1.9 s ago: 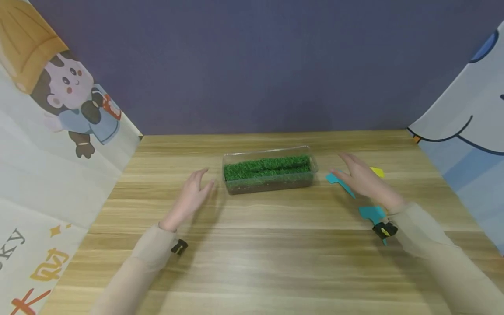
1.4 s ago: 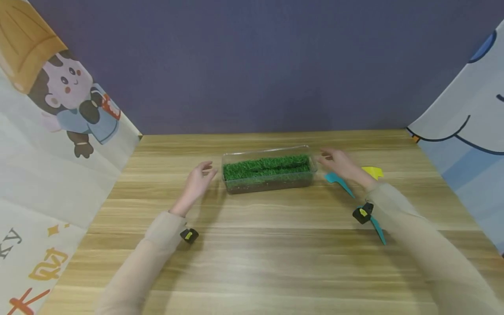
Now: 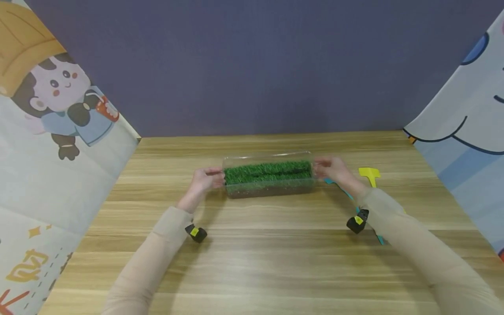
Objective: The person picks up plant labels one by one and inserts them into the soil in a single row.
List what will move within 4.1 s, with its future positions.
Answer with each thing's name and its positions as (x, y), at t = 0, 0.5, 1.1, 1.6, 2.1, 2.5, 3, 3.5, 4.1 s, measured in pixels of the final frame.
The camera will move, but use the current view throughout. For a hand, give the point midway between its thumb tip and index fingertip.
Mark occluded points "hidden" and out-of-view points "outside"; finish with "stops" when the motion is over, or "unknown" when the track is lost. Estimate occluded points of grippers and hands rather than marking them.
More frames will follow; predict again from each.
teal T-shaped plant label: (330, 181) (330, 181) (330, 181) (330, 181) (330, 181) (330, 181) (330, 181) (330, 181) (327, 155)
left hand: (223, 173) (224, 173) (224, 182) stops

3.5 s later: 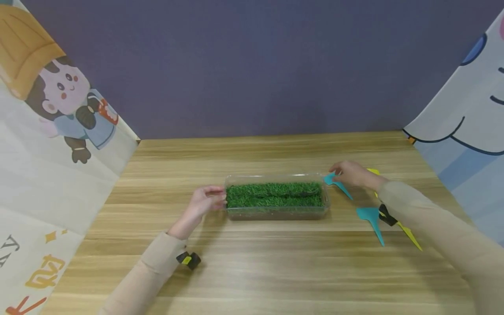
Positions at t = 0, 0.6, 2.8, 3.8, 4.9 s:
teal T-shaped plant label: (335, 182) (335, 181) hidden (336, 150) (284, 155)

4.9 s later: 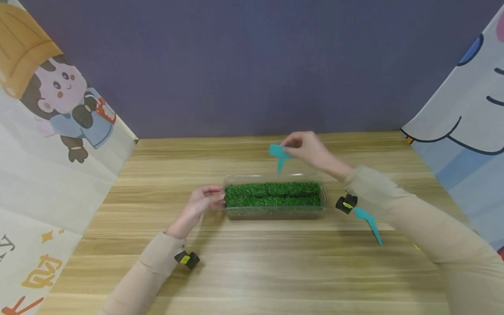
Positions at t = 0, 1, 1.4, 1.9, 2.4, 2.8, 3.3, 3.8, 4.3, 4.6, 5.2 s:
teal T-shaped plant label: (281, 155) (252, 169) (247, 173) (246, 174) (243, 179) (241, 183) (240, 185) (232, 195) stops
right hand: (286, 149) (254, 165) (249, 169) (248, 169) (245, 175) (243, 180) (240, 183) (233, 193) (231, 194) (233, 192) (246, 183)

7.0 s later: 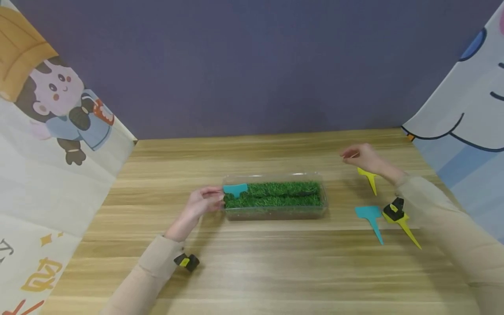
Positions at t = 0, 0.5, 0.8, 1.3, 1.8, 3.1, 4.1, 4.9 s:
yellow T-shaped plant label: (369, 176) (369, 176) (369, 176) (369, 176) (369, 178) hidden (362, 168) (346, 154)
right hand: (346, 157) (365, 160) (369, 162) (373, 166) (375, 172) unknown

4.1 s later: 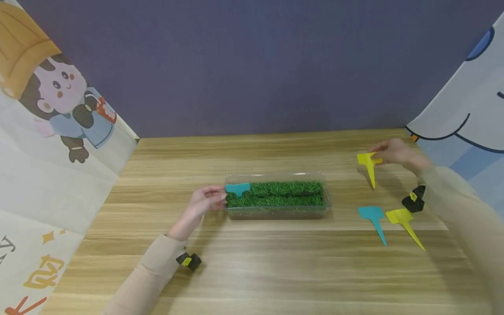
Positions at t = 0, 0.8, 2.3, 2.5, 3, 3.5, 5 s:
yellow T-shaped plant label: (369, 164) (353, 149) (300, 157) (293, 159) (290, 140) (286, 134) (271, 169)
left hand: (226, 195) (225, 195) (225, 195) (225, 194) (239, 176) (245, 166) (235, 182)
right hand: (375, 154) (360, 142) (306, 151) (300, 153) (294, 136) (290, 132) (275, 166)

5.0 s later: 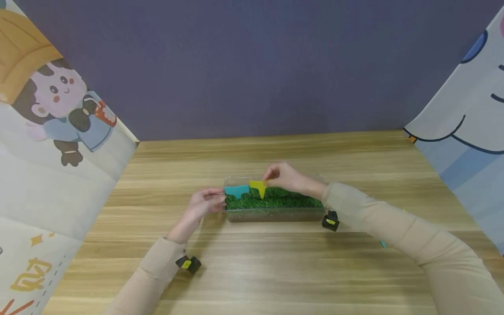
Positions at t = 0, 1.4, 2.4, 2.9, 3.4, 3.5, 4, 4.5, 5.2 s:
yellow T-shaped plant label: (261, 187) (252, 204) stops
left hand: (225, 197) (215, 209) stops
right hand: (266, 184) (255, 204) (261, 197) (276, 196) (298, 193) (303, 192) (328, 196) (347, 201) (363, 215)

